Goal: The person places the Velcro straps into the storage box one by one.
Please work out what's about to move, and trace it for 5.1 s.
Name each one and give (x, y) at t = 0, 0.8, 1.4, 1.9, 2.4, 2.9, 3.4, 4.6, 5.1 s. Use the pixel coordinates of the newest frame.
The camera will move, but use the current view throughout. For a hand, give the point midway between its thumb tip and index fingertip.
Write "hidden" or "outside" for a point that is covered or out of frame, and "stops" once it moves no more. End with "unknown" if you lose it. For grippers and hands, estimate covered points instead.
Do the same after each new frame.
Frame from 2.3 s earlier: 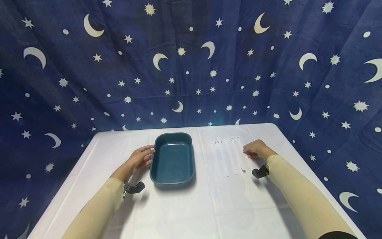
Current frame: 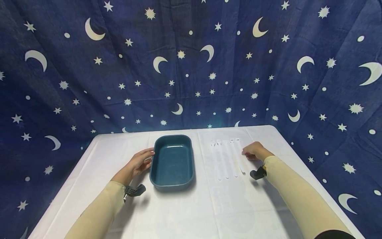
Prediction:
white Velcro strap: (244, 155) (244, 155) (245, 155) (245, 153) (244, 152) (245, 151) (245, 149) (241, 148) (231, 145)
right hand: (246, 153) (247, 154) (247, 154) (246, 153) (246, 153) (247, 153) (249, 152) (243, 149) (233, 148)

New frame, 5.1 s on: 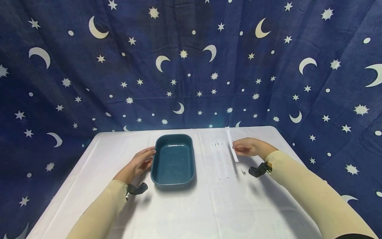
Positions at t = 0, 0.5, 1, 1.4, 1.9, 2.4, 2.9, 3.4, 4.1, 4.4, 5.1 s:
white Velcro strap: (232, 145) (225, 147) (214, 151) (209, 152) (201, 153) (192, 153) (183, 148) (174, 150) (170, 151) (170, 153) (168, 159)
right hand: (234, 148) (226, 148) (216, 150) (210, 152) (202, 153) (193, 153) (185, 150) (175, 151) (171, 154) (172, 156) (171, 161)

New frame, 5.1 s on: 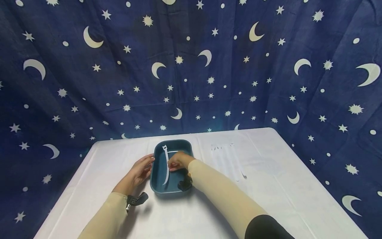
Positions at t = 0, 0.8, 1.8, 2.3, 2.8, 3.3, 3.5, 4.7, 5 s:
right hand: (170, 167) (170, 168) (200, 140) (231, 142) (240, 152) (240, 157) stops

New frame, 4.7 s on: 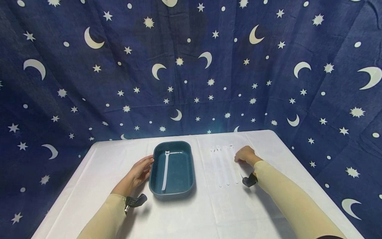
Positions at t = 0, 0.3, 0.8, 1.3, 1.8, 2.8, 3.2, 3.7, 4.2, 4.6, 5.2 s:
white Velcro strap: (236, 162) (236, 162) (236, 162) (236, 162) (236, 162) (236, 161) (237, 160) (237, 159) (237, 155) (233, 152) (226, 152)
right hand: (239, 160) (240, 159) (240, 160) (240, 160) (240, 160) (238, 160) (240, 160) (238, 158) (239, 155) (236, 153) (228, 151)

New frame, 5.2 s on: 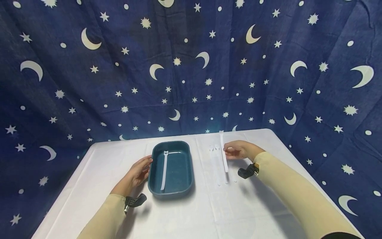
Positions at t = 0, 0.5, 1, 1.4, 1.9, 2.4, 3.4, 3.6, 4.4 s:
white Velcro strap: (224, 151) (215, 149) (208, 147) (200, 146) (192, 149) (184, 153) (170, 161) (168, 163) (170, 166)
right hand: (226, 150) (217, 150) (209, 148) (203, 148) (194, 150) (185, 153) (171, 160) (170, 162) (172, 165)

